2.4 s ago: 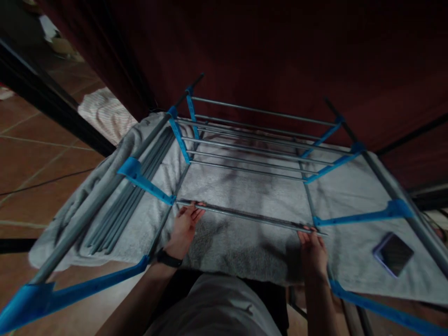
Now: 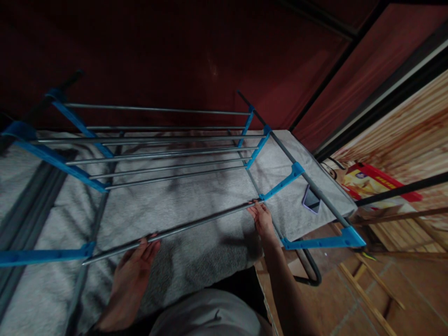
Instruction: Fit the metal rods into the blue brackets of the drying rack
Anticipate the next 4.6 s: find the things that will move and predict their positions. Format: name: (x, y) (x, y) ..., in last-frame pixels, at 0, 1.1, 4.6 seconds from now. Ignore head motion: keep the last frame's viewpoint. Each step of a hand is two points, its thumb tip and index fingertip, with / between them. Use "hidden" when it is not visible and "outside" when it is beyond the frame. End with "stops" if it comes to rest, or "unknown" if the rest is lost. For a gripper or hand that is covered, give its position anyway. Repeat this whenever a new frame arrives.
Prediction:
left hand: (152, 240)/(144, 242) (152, 241)/(144, 245) (130, 237)/(126, 243)

